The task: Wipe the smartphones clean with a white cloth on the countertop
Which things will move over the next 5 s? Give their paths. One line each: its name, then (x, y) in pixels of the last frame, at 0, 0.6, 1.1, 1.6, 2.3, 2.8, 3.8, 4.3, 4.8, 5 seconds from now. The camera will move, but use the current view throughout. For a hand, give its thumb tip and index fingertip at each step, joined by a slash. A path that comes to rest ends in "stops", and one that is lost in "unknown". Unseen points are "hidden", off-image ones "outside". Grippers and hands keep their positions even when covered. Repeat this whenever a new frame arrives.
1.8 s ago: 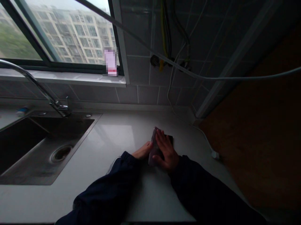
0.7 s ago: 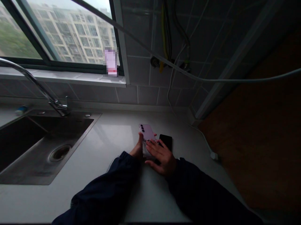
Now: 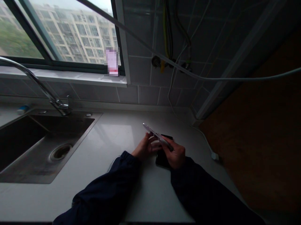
pink smartphone: (157, 136) (155, 137) (158, 143) (145, 132) (150, 136) (148, 135) (154, 140) stops
small white cloth: (160, 137) (160, 137) (164, 133) (153, 135) (159, 134) (163, 137) (158, 142) stops
left hand: (150, 133)/(156, 134) (149, 133)/(154, 130) (153, 135)/(158, 133) (142, 130)/(149, 127) (146, 133)/(154, 130) (141, 130)/(151, 128) (147, 133)/(157, 131) (150, 134)/(158, 132) stops
right hand: (162, 144)/(161, 136) (157, 146)/(160, 132) (161, 144)/(166, 128) (155, 152)/(151, 141) (158, 146)/(157, 135) (167, 137)/(166, 136) (156, 148)/(156, 136) (162, 144)/(157, 136) (164, 139)/(165, 135) (164, 139)/(165, 138)

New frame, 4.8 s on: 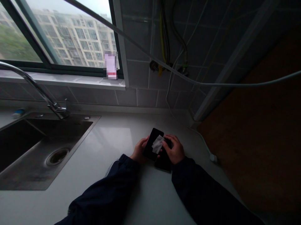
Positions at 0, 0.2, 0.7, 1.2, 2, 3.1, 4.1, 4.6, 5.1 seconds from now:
pink smartphone: (153, 144) (154, 144) (153, 145) (153, 145) (154, 145) (150, 138) (152, 140) (158, 132) (154, 135)
small white cloth: (158, 144) (158, 145) (168, 138) (158, 139) (158, 138) (149, 142) (152, 141) (171, 135) (168, 137)
left hand: (150, 137)/(157, 134) (150, 138)/(157, 135) (149, 137)/(158, 137) (149, 136)/(158, 134) (148, 135)/(157, 134) (146, 136)/(147, 128) (150, 138)/(148, 130) (150, 137)/(147, 128) (150, 135)/(148, 132)
right hand: (163, 141)/(163, 138) (163, 141)/(163, 140) (174, 136)/(176, 138) (160, 146)/(156, 142) (157, 149)/(153, 140) (153, 160)/(148, 145) (154, 154)/(151, 142) (166, 137)/(167, 134) (164, 139)/(166, 136)

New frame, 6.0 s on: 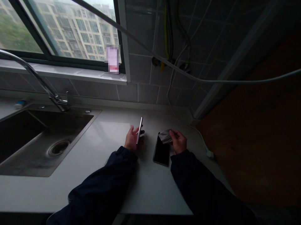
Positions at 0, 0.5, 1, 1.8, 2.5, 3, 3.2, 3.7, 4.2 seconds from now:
pink smartphone: (140, 131) (144, 135) (144, 140) (145, 139) (143, 140) stops
black smartphone: (162, 149) (162, 149) (162, 149) (162, 149) (162, 149) (162, 149) (162, 149) (161, 143) (157, 141)
small white cloth: (165, 136) (165, 137) (164, 138) (163, 139) (166, 138) (162, 143) (159, 147) (159, 145) (170, 133)
left hand: (134, 124)/(143, 126) (146, 128)/(145, 128) (146, 135)/(143, 126) (150, 142)/(143, 126) (163, 148)/(166, 140) (160, 144)/(162, 137) (157, 142)/(159, 136) (153, 136)/(161, 136) (149, 133)/(161, 135)
right hand: (170, 131)/(170, 131) (169, 131)/(169, 131) (167, 132)/(167, 132) (166, 132)/(166, 132) (169, 131)/(169, 132) (162, 136)/(161, 137) (159, 138)/(159, 139) (162, 137)/(161, 137) (175, 129)/(173, 129)

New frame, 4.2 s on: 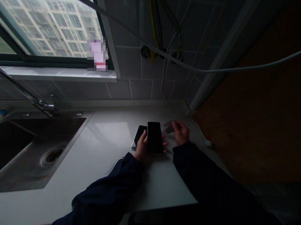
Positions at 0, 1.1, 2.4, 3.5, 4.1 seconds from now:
black smartphone: (155, 137) (158, 143) (160, 145) (155, 140) (153, 135)
small white cloth: (168, 128) (161, 127) (161, 130) (160, 130) (151, 140)
left hand: (147, 130)/(159, 130) (151, 132)/(161, 131) (156, 134)/(163, 133) (141, 129)/(159, 131) (139, 129)/(154, 132)
right hand: (172, 123)/(170, 123) (155, 138)/(152, 128) (158, 134)/(153, 130) (162, 134)/(155, 134) (162, 155)/(152, 150)

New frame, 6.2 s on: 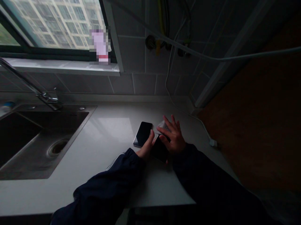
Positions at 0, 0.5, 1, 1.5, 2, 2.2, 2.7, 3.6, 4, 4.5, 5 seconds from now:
black smartphone: (162, 143) (160, 136) (160, 136) (160, 137) (162, 137) (160, 134) (160, 135) (160, 135) (158, 135) (161, 137) (157, 132)
small white cloth: (162, 127) (157, 130) (160, 123) (163, 125) (160, 126) (156, 132) (157, 132) (156, 132) (162, 128) (164, 123) (153, 136)
left hand: (153, 130)/(170, 135) (153, 128)/(163, 128) unknown
right hand: (159, 137)/(156, 128) (156, 144)/(151, 133) (157, 141)/(153, 129) (159, 136)/(158, 123) (158, 140)/(154, 127) (154, 148)/(149, 135) (154, 146)/(149, 135) (154, 146)/(149, 135) (160, 134)/(155, 127) (161, 134)/(161, 120) (157, 153)/(146, 139)

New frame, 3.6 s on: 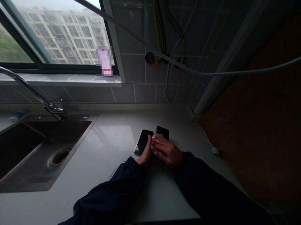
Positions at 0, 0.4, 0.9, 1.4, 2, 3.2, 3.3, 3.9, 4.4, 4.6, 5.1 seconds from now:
small white cloth: (157, 140) (162, 136) (164, 131) (154, 145) (154, 146) (155, 144) (156, 141) (157, 139) (154, 149) (158, 142) (163, 133)
left hand: (150, 135)/(163, 136) (149, 134)/(163, 135) (154, 137)/(167, 138) (146, 134)/(161, 138) (143, 134)/(160, 137) (147, 135)/(162, 136) (148, 135)/(161, 136) (149, 135)/(161, 134) (144, 134)/(160, 136) (146, 134)/(161, 136) (147, 134)/(161, 134)
right hand: (155, 154)/(150, 143) (161, 142)/(156, 135) (162, 142)/(161, 128) (158, 161)/(147, 147) (160, 161)/(149, 150) (156, 153)/(149, 147) (157, 151)/(150, 143) (157, 150)/(151, 140) (156, 156)/(150, 157) (159, 147)/(153, 146) (163, 141)/(158, 133)

